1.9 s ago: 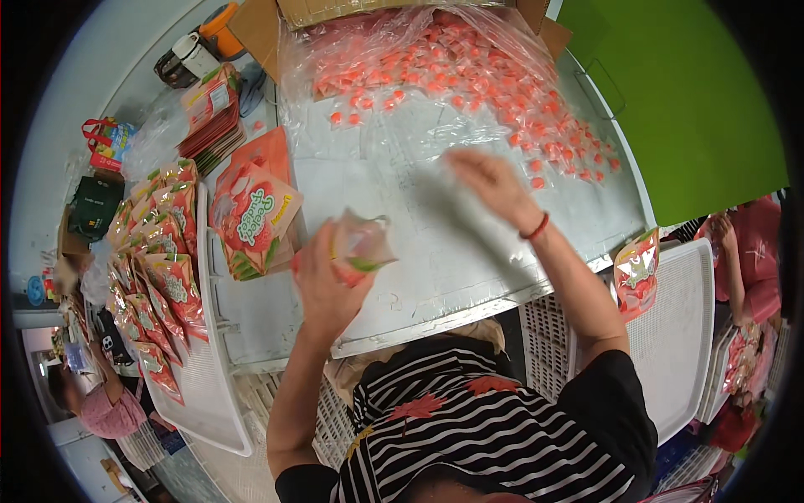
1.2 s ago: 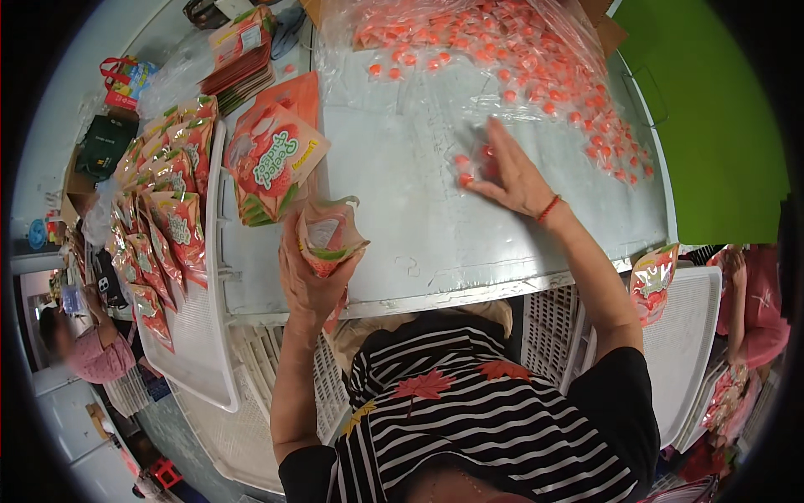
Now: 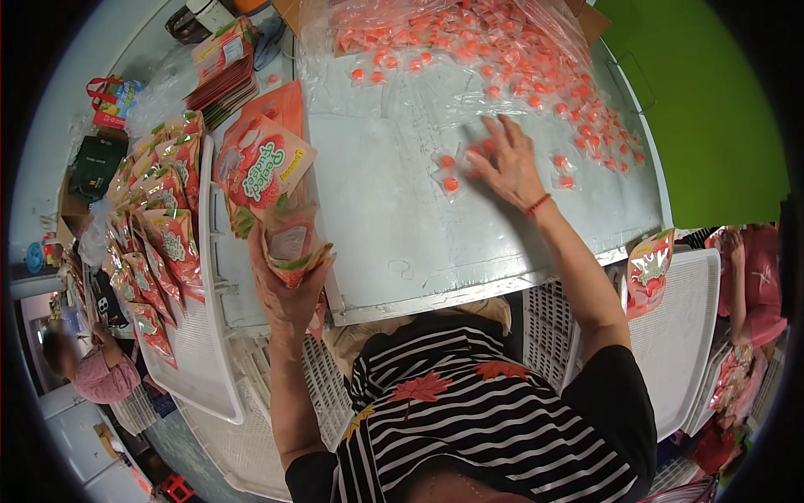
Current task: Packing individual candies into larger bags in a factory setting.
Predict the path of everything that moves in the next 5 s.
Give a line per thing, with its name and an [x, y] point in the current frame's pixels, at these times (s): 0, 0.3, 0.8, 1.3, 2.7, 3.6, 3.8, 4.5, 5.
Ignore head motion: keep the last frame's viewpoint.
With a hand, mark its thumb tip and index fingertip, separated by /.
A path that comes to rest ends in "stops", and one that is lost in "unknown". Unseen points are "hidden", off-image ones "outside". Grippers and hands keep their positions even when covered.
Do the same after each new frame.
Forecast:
red peach candy pouch: [291, 248] [295, 248] [295, 250] [289, 250] [293, 252] [288, 252] [291, 250] [292, 247] [345, 224]
bunch of wrapped orange candies: [467, 163] [411, 200] [399, 211] [399, 211] [399, 211] [399, 211] [399, 211] [399, 211] hidden
bunch of wrapped orange candies: hidden hidden [585, 159] [407, 196] stops
bunch of wrapped orange candies: hidden hidden hidden hidden [519, 113] [522, 132] [522, 132] [494, 133] [477, 170]
left hand: [325, 261]/[253, 227] [328, 262]/[259, 226] [324, 265]/[262, 227] [320, 265]/[258, 228] [326, 265]/[258, 228] [321, 269]/[258, 232] [325, 267]/[261, 228] [326, 265]/[263, 226] [385, 245]/[316, 198]
right hand: [473, 156]/[485, 122] [376, 211]/[382, 180] [575, 140]/[579, 127] [621, 163]/[607, 154] [503, 124]/[512, 99] [597, 158]/[583, 145] [579, 144]/[570, 134] [476, 148]/[479, 124] [454, 162]/[461, 165]

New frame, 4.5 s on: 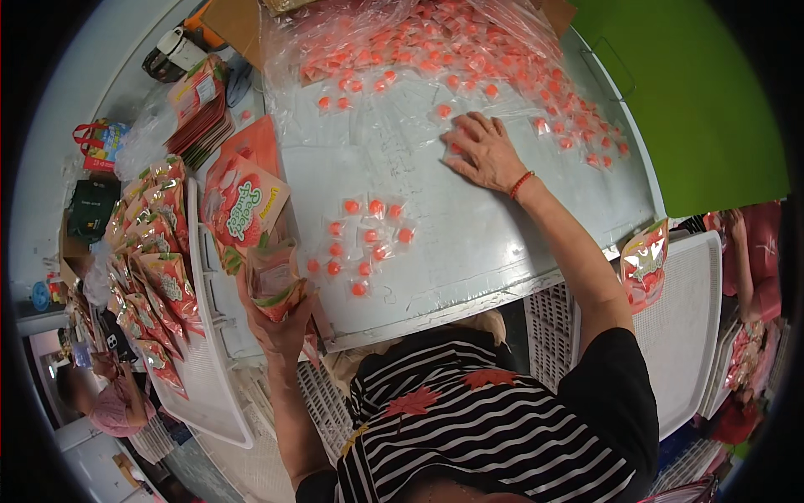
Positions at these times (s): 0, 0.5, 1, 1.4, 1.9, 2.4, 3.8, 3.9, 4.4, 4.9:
red peach candy pouch: [275, 282] [320, 257] [314, 249] [310, 248] [245, 281] [295, 267] [239, 306] [237, 302] [271, 271] [281, 253]
bunch of wrapped orange candies: [343, 258] hidden hidden hidden [339, 246] [347, 194] hidden hidden hidden hidden
bunch of wrapped orange candies: [381, 221] [381, 221] [382, 220] [384, 219] [385, 219] hidden [334, 244] [325, 240] [342, 181] [280, 224]
bunch of wrapped orange candies: [467, 142] [451, 184] [328, 192] hidden hidden hidden hidden hidden hidden hidden
left hand: [310, 295]/[244, 265] [362, 272]/[288, 236] [355, 244]/[287, 221] [360, 243]/[278, 220] [295, 275]/[203, 279] [344, 262]/[273, 235] [279, 298]/[196, 309] [279, 296]/[198, 306] [311, 272]/[228, 262] [329, 256]/[243, 242]
right hand: [450, 161]/[449, 135] [425, 179]/[433, 181] [327, 163]/[307, 179] [315, 203]/[304, 205] [358, 266]/[348, 222] [355, 167]/[356, 176] [315, 273]/[303, 234] [314, 267]/[303, 240] [308, 173]/[311, 175] [249, 202]/[241, 214]

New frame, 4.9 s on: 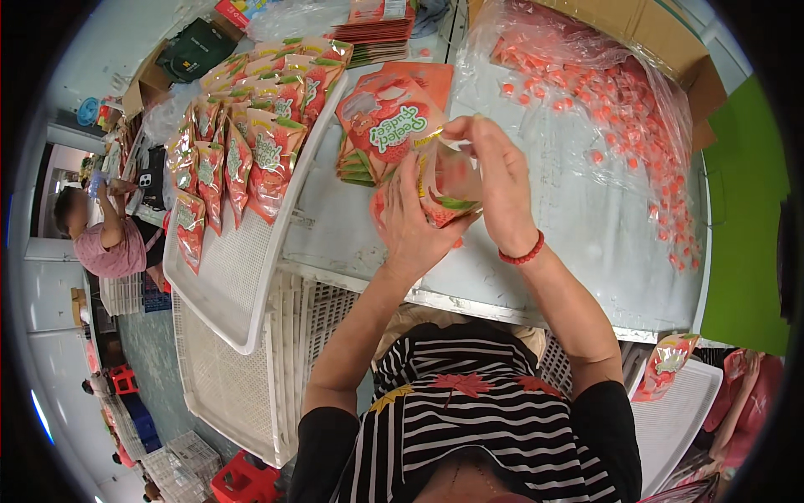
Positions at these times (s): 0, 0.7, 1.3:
red peach candy pouch: [436, 186] [394, 197] [399, 189]
single wrapped orange candy: [457, 241] [468, 231] [407, 195]
left hand: [471, 215]/[412, 153] [456, 222]/[342, 172] [459, 217]/[352, 162]
right hand: [480, 125]/[449, 129] [468, 233]/[469, 220] [434, 225]/[440, 199]

